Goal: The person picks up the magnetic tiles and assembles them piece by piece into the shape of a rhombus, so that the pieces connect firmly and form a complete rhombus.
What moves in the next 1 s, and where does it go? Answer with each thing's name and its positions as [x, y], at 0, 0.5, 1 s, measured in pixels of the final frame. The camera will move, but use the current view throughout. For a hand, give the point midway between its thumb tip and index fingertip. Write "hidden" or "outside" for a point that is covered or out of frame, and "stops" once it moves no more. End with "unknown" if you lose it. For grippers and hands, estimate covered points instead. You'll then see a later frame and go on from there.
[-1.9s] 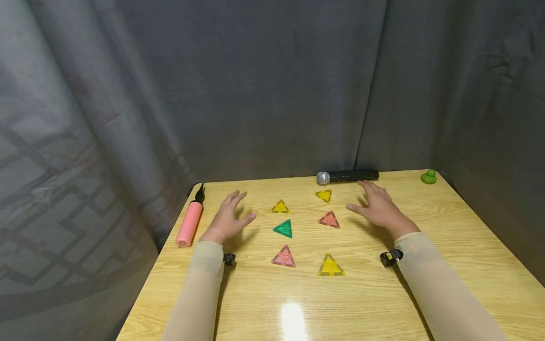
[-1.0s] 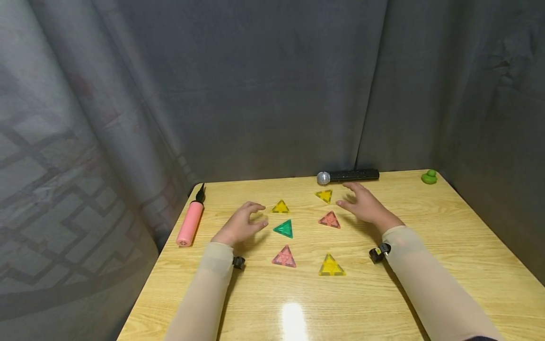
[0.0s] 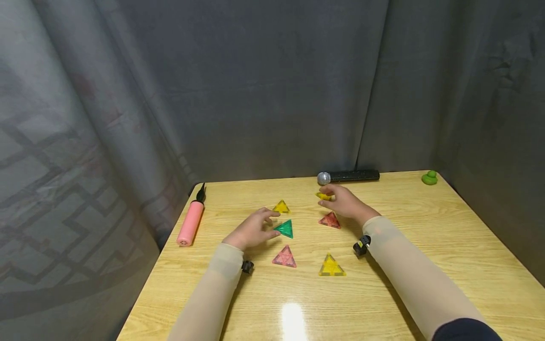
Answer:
left hand: [283, 226] [289, 237] [279, 235]
right hand: [323, 196] [316, 198] [308, 201]

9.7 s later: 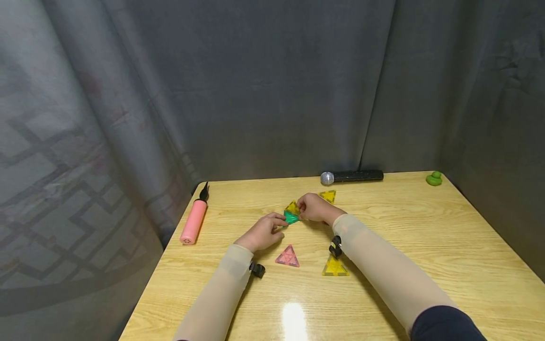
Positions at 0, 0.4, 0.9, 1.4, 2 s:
left hand: [289, 231] [289, 232] [289, 231] [289, 232] [292, 248]

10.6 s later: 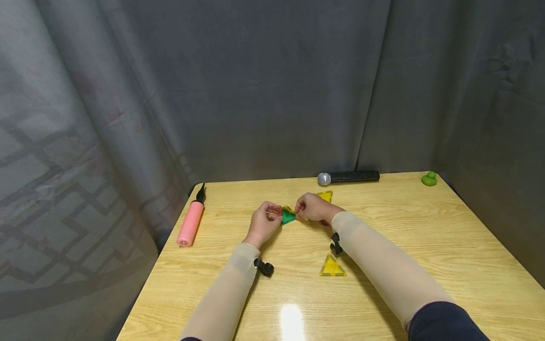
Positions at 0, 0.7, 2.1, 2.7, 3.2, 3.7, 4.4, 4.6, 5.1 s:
green triangular magnetic tile: [287, 217] [288, 217] [288, 219] [288, 219] [289, 220] [287, 219] [277, 218] stops
yellow triangular magnetic tile: [289, 209] [289, 209] [288, 211] [289, 211] [289, 212] [287, 212] [278, 210] stops
left hand: [283, 214] [286, 217] [288, 215] [288, 216] [288, 216] [285, 217] [275, 216] stops
right hand: [299, 218] [300, 217] [300, 218] [300, 216] [306, 214] [323, 211] [331, 216] [330, 217] [331, 221]

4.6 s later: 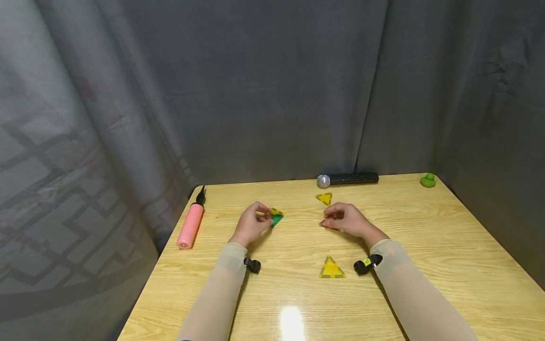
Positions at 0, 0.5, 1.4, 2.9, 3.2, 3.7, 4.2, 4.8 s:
pink triangular magnetic tile: [330, 224] [330, 221] [343, 215] [350, 210] [352, 208] stops
left hand: [273, 218] [272, 218] [272, 217] [310, 232] [321, 246] [330, 266] [336, 277] [334, 274]
right hand: [330, 219] [330, 223] [346, 215] [353, 209] [354, 206] [355, 209] [356, 207] [359, 201]

